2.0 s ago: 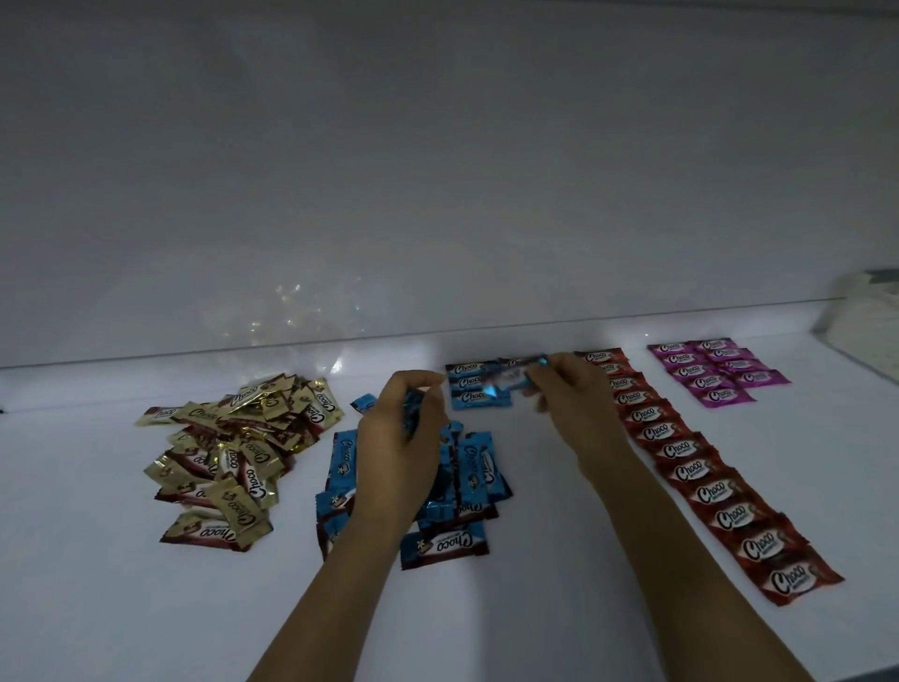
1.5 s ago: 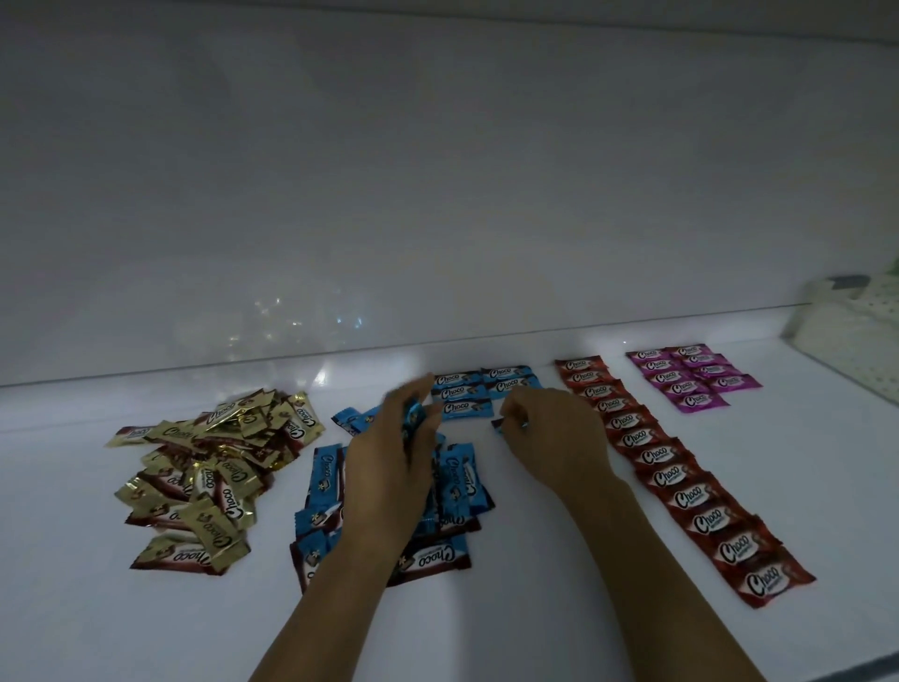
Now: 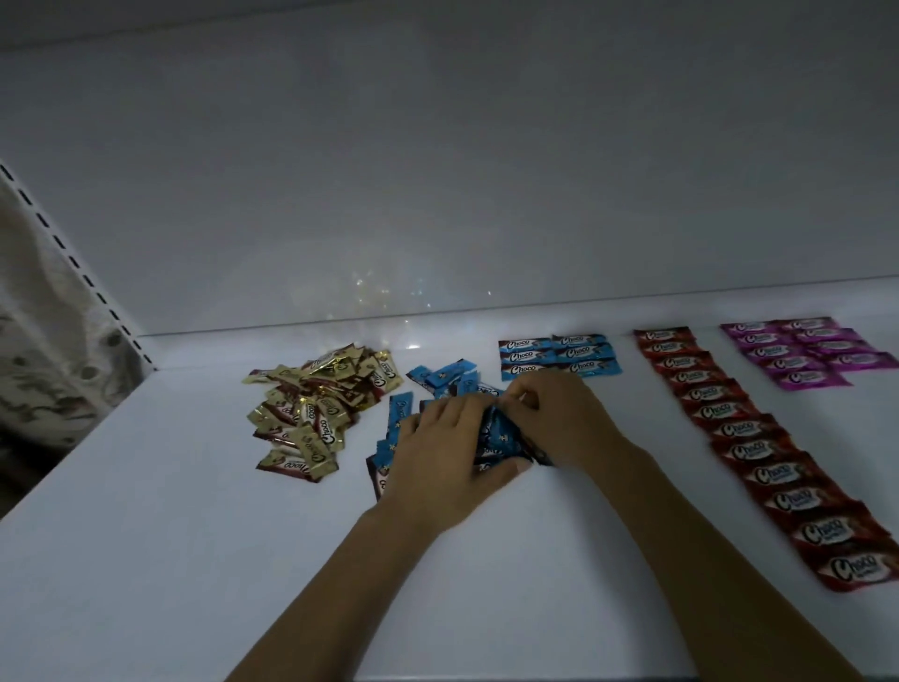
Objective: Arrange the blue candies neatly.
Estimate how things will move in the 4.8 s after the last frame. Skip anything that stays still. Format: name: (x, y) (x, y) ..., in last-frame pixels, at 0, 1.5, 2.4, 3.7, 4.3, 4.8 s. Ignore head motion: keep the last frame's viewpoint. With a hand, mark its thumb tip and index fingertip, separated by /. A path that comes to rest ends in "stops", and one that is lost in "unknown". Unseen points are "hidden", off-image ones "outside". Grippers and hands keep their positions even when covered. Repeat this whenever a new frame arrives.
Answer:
blue Choco candy: hidden (516, 329) (556, 384) (530, 387) hidden hidden
handful of blue candies: (492, 433) (432, 344) (501, 406) (452, 377) (438, 366) (445, 363)
left hand: (526, 458)/(498, 397) (454, 331)/(458, 340) (505, 400)/(504, 395) (469, 363)/(469, 347) (449, 344)/(458, 342) (466, 346)/(475, 354)
right hand: (500, 391)/(504, 404) (523, 345)/(529, 330) (540, 386)/(546, 385) (539, 385)/(542, 363) (440, 395)/(467, 402) (515, 345)/(508, 355)

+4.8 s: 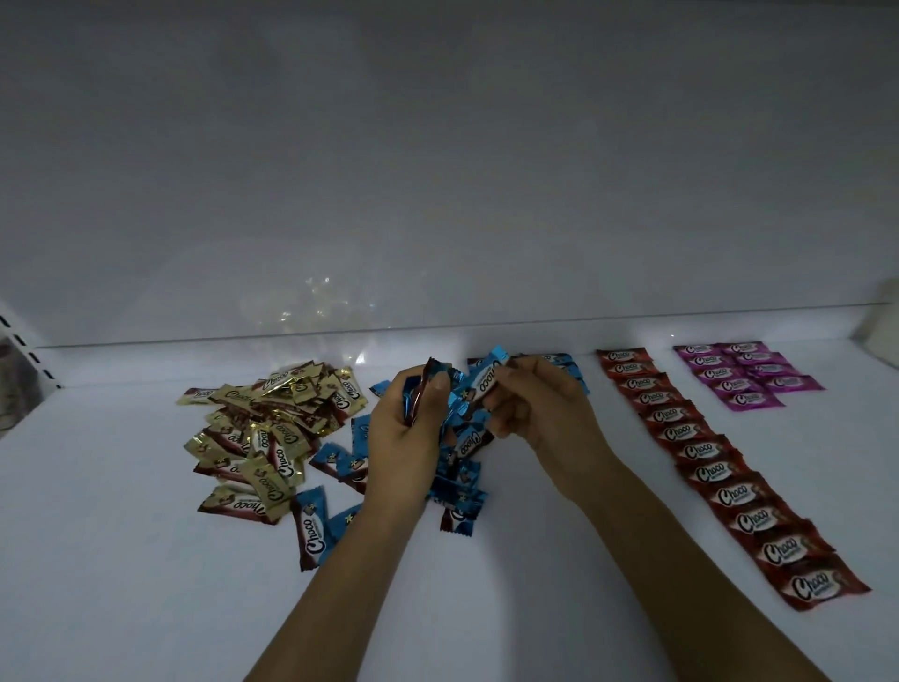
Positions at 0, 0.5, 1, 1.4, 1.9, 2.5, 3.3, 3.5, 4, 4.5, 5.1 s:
blue Choco candy: (482, 377) (555, 377) (565, 412) (564, 412) (568, 411) stops
blue Choco candy: hidden hidden hidden hidden hidden (509, 412) (510, 435) (501, 436) (510, 437) (521, 438) (521, 438)
blue Choco candy: hidden hidden hidden hidden hidden hidden hidden hidden (493, 450) (519, 425) (601, 456)
handful of blue candies: (424, 389) (435, 399) (448, 411) (447, 409) (439, 401) (454, 415) (471, 425) (467, 420) (473, 445) (458, 423) (469, 416)
left hand: (448, 372)/(455, 380) (452, 385)/(461, 380) (465, 397)/(471, 385) (463, 402)/(467, 386) (456, 391)/(459, 382) (475, 401)/(478, 395) (481, 413)/(467, 405) (481, 409)/(463, 418) (525, 438)/(496, 426) (492, 406)/(499, 414) (487, 404)/(490, 396)
right hand: (496, 371)/(490, 380) (558, 360)/(543, 363) (575, 387)/(564, 385) (557, 402)/(572, 401) (526, 356)/(525, 390) (529, 406)/(516, 411) (539, 457)/(519, 441) (537, 462)/(512, 441) (514, 407)/(517, 432) (543, 395)/(535, 417) (615, 423)/(627, 398)

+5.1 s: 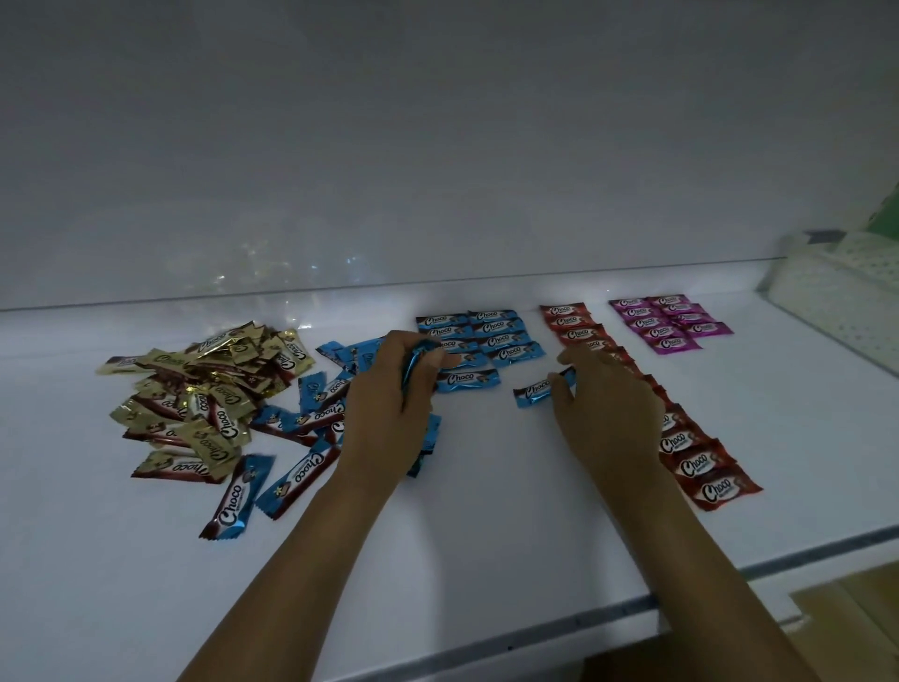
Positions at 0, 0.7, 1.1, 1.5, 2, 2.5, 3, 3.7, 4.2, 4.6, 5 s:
blue Choco candy: (542, 389) (526, 371) stops
blue Choco candy: hidden hidden hidden hidden (491, 381) (489, 405) (468, 409) (495, 377) (484, 370) (482, 429) (449, 407)
handful of blue candies: (417, 361) (431, 364) (423, 347) (436, 351) hidden hidden hidden hidden hidden hidden hidden
left hand: (434, 347)/(438, 342) (445, 357)/(441, 339) (439, 349)/(424, 321) (448, 353)/(433, 340) (464, 369)/(469, 339) (399, 379)/(412, 304) (408, 372)/(444, 343) (456, 364)/(462, 356) (479, 374)/(467, 399) (441, 356)/(440, 369) (415, 345)/(423, 336)
right hand: (555, 365)/(566, 342) (512, 395)/(516, 382) (501, 397)/(494, 371) (482, 412)/(466, 383) (511, 368)/(499, 364) (502, 383)/(510, 369) (495, 406)/(491, 405) (522, 370)/(513, 398) (495, 380)/(495, 385) (497, 404)/(488, 399) (467, 442)/(455, 409)

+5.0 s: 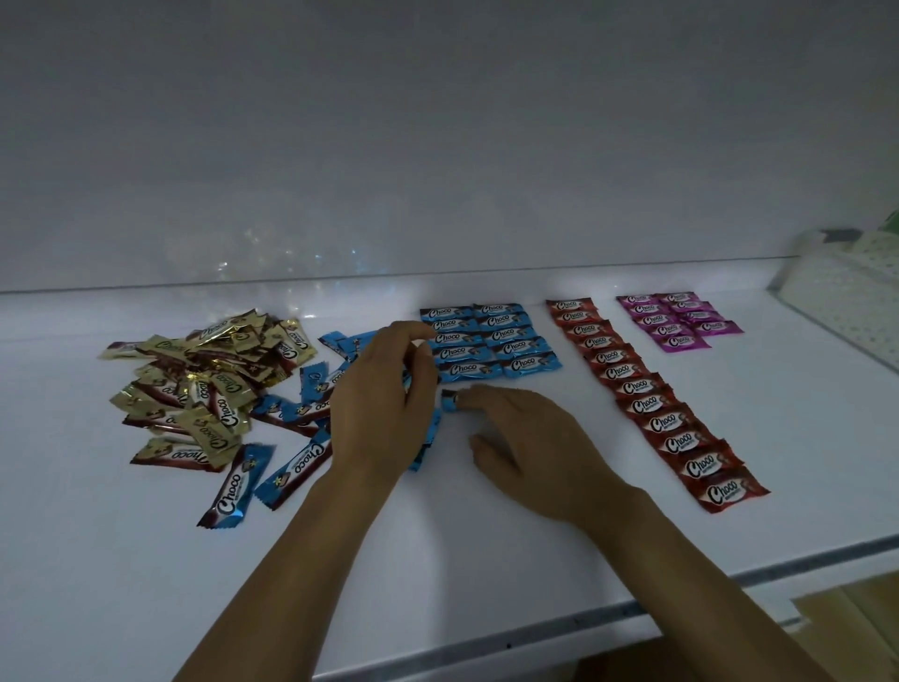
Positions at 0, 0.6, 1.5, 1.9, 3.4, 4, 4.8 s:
blue Choco candy: hidden (456, 386) (513, 368) (541, 397) (538, 379) stops
bunch of blue candies: hidden hidden hidden hidden (398, 398) (383, 408) (344, 341)
left hand: (419, 337)/(428, 328) (420, 320)/(470, 310) (486, 381)/(487, 375) (497, 418)/(493, 397) (405, 427)/(386, 398) (400, 424)/(380, 398) (342, 344)/(346, 341)
right hand: (469, 437)/(458, 403) (446, 408)/(457, 368) (526, 362)/(529, 356) (553, 387)/(545, 369) (418, 359)/(400, 335) (408, 391)/(391, 397) (403, 376)/(388, 380)

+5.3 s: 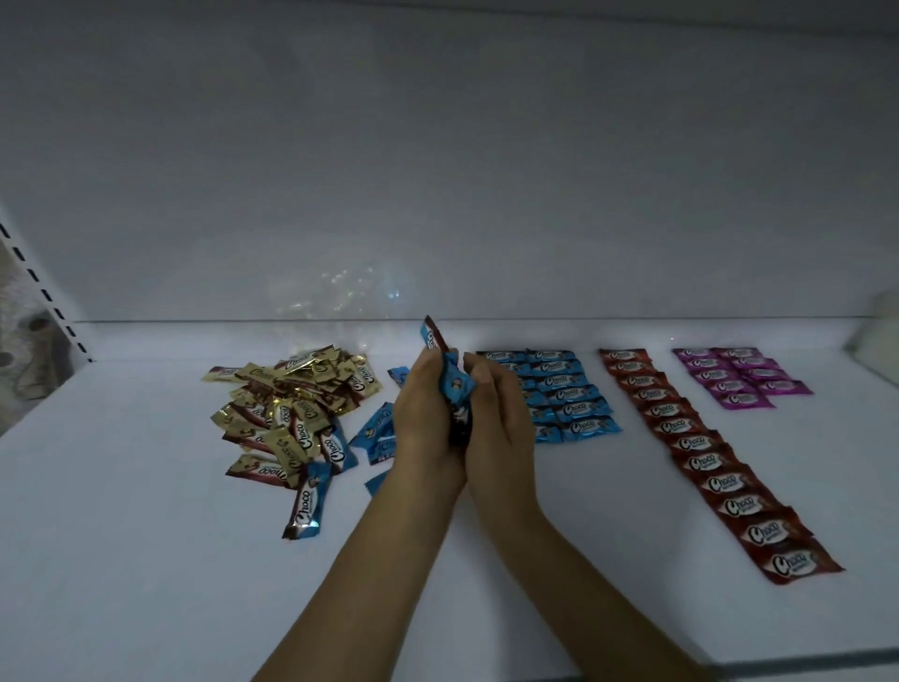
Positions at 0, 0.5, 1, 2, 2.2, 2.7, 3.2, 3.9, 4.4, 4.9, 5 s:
blue Choco candy: hidden hidden (502, 387) (548, 468) (532, 452) (537, 456) (556, 459) stops
blue Choco candy: hidden hidden hidden hidden hidden hidden (518, 469) (622, 432) (613, 474) (612, 448) (609, 447)
bunch of blue candies: (452, 381) (450, 389) (468, 410) (464, 436) (468, 435) (476, 435) (495, 445) (509, 456) stops
left hand: (441, 350)/(471, 352) (444, 378)/(463, 384) (449, 356)/(470, 378) (469, 390)/(477, 401) (471, 390)/(477, 400) (477, 393)/(484, 403) (500, 402)/(510, 424) (509, 412)/(521, 431) stops
right hand: (475, 366)/(452, 361) (466, 356)/(461, 359) (482, 378)/(480, 382) (588, 462)/(587, 429) (572, 491)/(545, 471) (559, 497)/(533, 473) (525, 474)/(523, 482) (632, 424)/(637, 400) (610, 459)/(602, 452) (591, 464)/(591, 465) (590, 461)/(583, 462)

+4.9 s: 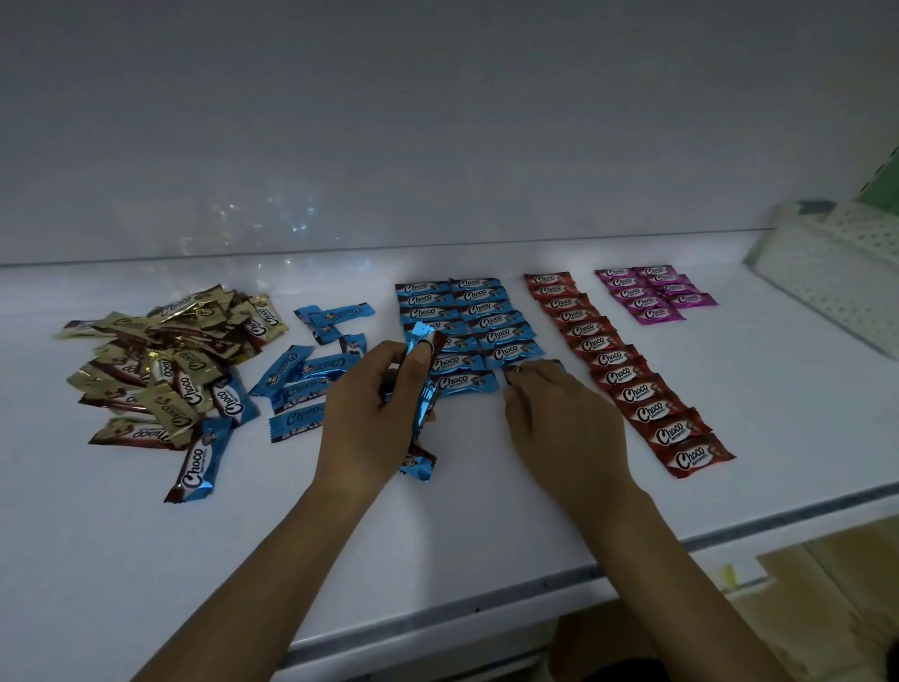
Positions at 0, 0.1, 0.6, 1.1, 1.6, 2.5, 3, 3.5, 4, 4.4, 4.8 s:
blue Choco candy: hidden hidden (490, 370) (483, 401) (483, 430) (454, 408) (462, 406) (471, 404) (480, 403) stops
blue Choco candy: hidden hidden hidden hidden hidden hidden (431, 411) (461, 376) (544, 409) (525, 403) (523, 394)
bunch of blue candies: (421, 391) (422, 391) (444, 419) (411, 412) (410, 408) (422, 409) (431, 382) (430, 392) (433, 387) (430, 382) (439, 390)
left hand: (422, 341)/(436, 359) (423, 343)/(437, 358) (484, 394)/(479, 371) (400, 335)/(414, 351) (395, 333)/(416, 354) (415, 345)/(426, 365) (423, 337)/(453, 354) (465, 398)/(458, 320) (457, 381)/(464, 363) (462, 378)/(465, 378) (461, 385)/(471, 388)
right hand: (512, 389)/(513, 391) (511, 386)/(506, 388) (506, 365)/(497, 375) (490, 396)/(471, 373) (481, 443)/(459, 431) (474, 414)/(459, 396) (448, 406)/(456, 418) (497, 373)/(494, 377) (572, 379)/(587, 361) (545, 421)/(527, 403) (545, 428)/(520, 398)

